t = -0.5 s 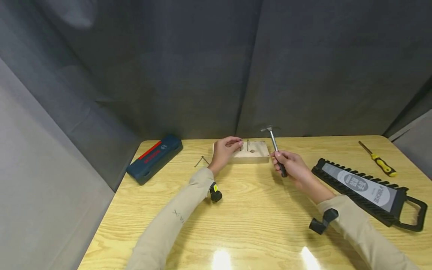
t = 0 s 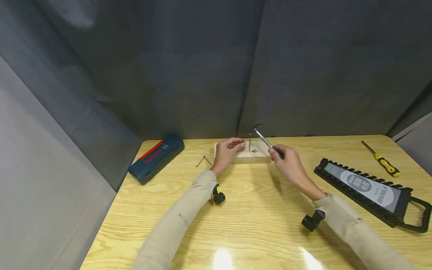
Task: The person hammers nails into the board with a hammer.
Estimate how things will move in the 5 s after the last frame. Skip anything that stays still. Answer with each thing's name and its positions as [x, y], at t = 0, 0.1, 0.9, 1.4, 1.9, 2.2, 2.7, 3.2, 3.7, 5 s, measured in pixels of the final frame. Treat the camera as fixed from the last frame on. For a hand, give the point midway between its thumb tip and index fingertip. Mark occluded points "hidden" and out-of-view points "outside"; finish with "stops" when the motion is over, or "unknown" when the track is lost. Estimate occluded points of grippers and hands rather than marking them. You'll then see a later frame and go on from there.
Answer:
claw hammer: [265, 140] [263, 142] [267, 123] [266, 135] [262, 142] [266, 131] [264, 138] [261, 144] [269, 126] [260, 144]
right hand: [274, 151] [272, 150] [274, 137] [274, 144] [272, 149] [276, 139] [273, 146] [273, 149] [276, 138] [271, 150]

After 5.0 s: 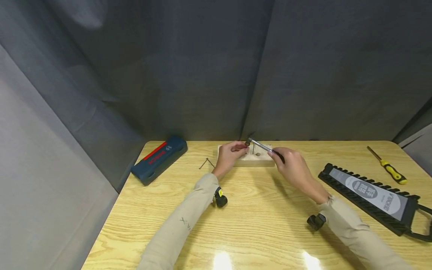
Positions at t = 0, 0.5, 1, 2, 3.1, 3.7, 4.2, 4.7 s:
claw hammer: [263, 147] [266, 143] [267, 145] [265, 146] [273, 129] [266, 146] [274, 128] [270, 140]
right hand: [274, 153] [278, 147] [278, 150] [276, 151] [282, 141] [278, 152] [283, 140] [281, 149]

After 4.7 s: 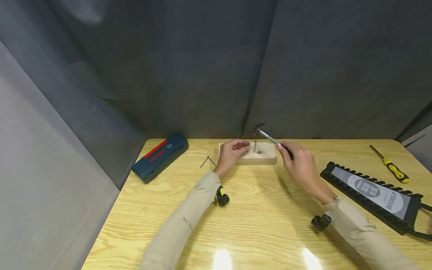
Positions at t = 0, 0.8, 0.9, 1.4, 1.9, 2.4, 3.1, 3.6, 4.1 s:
claw hammer: [272, 139] [272, 138] [267, 144] [270, 143] [278, 125] [268, 143] [273, 130] [273, 140] hidden
right hand: [282, 148] [281, 145] [279, 149] [280, 149] [286, 137] [280, 149] [283, 140] [283, 149] unknown

